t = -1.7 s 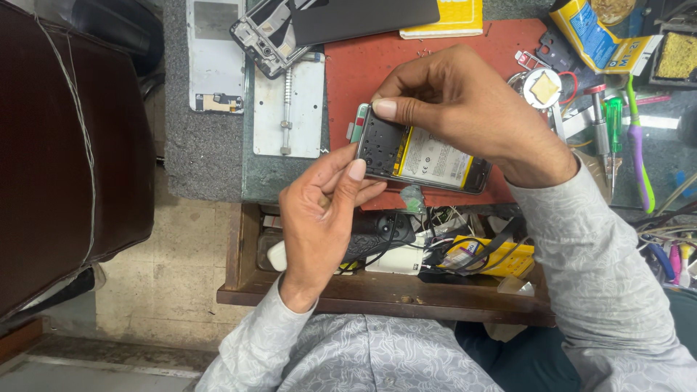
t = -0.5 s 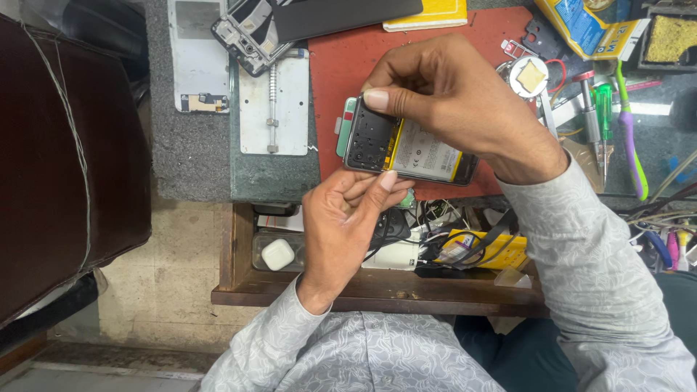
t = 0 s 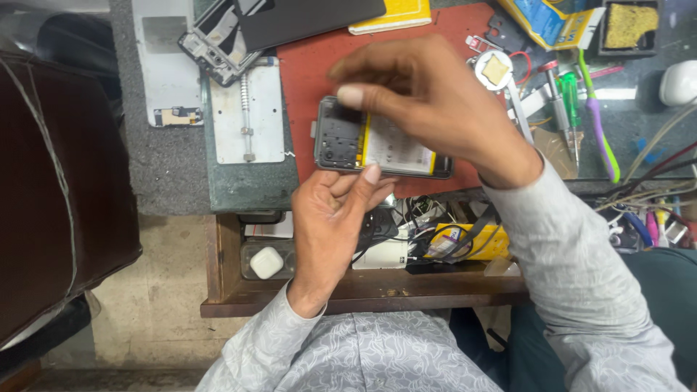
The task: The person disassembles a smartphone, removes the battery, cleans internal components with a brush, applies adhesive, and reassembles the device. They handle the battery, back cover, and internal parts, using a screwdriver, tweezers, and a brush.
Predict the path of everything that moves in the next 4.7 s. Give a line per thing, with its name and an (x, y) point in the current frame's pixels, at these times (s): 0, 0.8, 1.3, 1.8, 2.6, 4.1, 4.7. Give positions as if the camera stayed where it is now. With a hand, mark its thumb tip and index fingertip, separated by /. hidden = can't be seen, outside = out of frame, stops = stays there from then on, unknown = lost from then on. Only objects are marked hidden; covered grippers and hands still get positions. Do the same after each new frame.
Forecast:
left hand: (373, 171)/(380, 163) (361, 169)/(375, 166) (362, 170)/(375, 169) (357, 174)/(372, 173) (357, 173)/(370, 175) (389, 178)/(390, 172) (407, 184)/(400, 173)
right hand: (351, 90)/(343, 86) (457, 176)/(442, 183) (456, 178)/(443, 190) (469, 127)/(456, 142) (457, 153)/(444, 164) (449, 178)/(432, 197) (448, 179)/(433, 198)

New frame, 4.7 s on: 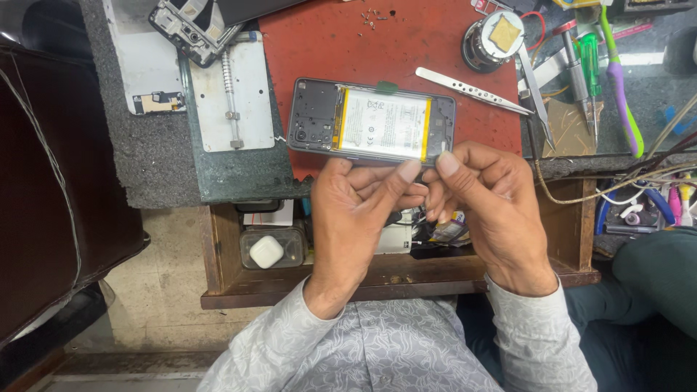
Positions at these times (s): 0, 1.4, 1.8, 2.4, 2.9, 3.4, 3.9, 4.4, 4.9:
smartphone with loose display panel: (372, 123) (369, 118) (365, 119) (363, 127) (375, 133) (352, 145) (351, 148) (345, 150) (337, 155)
left hand: (406, 166)/(399, 155) (317, 136)/(317, 127) (315, 127)/(294, 83) (316, 132)/(290, 89) (321, 147)/(317, 124) (331, 162)/(330, 140) (336, 164)/(339, 144) (326, 169)/(324, 146) (313, 173)/(306, 157)
right hand: (451, 159)/(435, 180) (443, 159)/(429, 182) (424, 166)/(435, 175) (394, 177)/(419, 93) (404, 160)/(424, 105) (378, 153)/(371, 132) (369, 153)/(369, 139) (365, 155)/(371, 144) (359, 165)/(373, 150)

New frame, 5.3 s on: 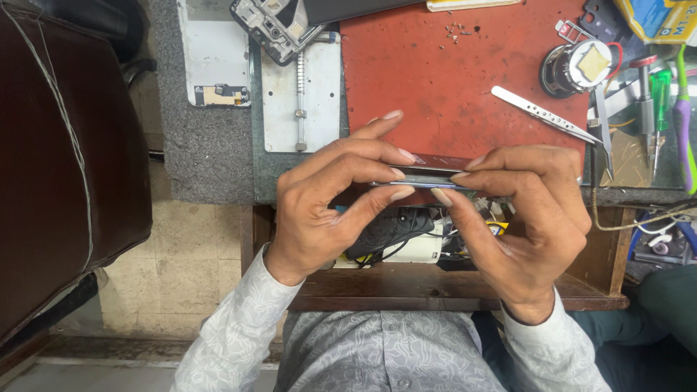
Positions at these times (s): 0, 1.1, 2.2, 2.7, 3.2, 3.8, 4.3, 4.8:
smartphone with loose display panel: (427, 176) (477, 181) (488, 182) (481, 182) (475, 181) (481, 180) (468, 171) (456, 168)
left hand: (402, 191)/(396, 180) (458, 198)/(464, 179) (465, 206)/(470, 182) (462, 213)/(465, 186) (460, 212)/(462, 187) (460, 209)/(469, 184) (441, 191)/(449, 158) (403, 180)/(395, 140)
right hand: (442, 186)/(467, 177) (490, 194)/(507, 178) (531, 200)/(544, 182) (521, 204)/(527, 186) (517, 202)/(530, 186) (537, 196)/(556, 190) (532, 184)/(570, 172) (532, 174)/(570, 170)

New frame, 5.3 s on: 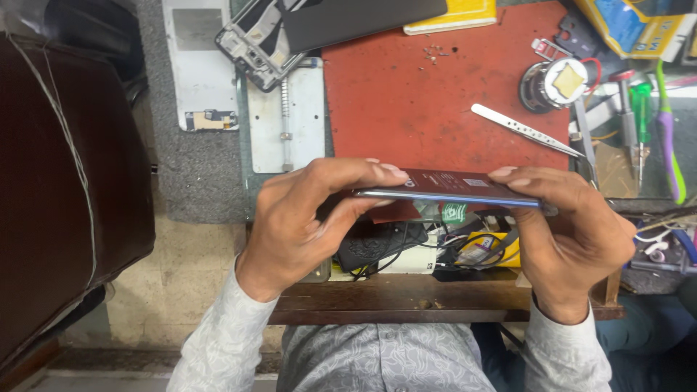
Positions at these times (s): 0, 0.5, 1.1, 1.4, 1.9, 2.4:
smartphone with loose display panel: (446, 188) (465, 222) (484, 253) (497, 256) (494, 241) (450, 173)
left hand: (381, 198)/(373, 171) (371, 208)/(388, 193) (398, 195)/(434, 182) (411, 195)/(449, 182) (408, 196)/(441, 172) (432, 198)/(412, 139)
right hand: (518, 188)/(526, 182) (569, 244)/(563, 237) (529, 320)/(634, 321) (536, 326)/(657, 332) (525, 313)/(575, 341) (480, 274)/(530, 215)

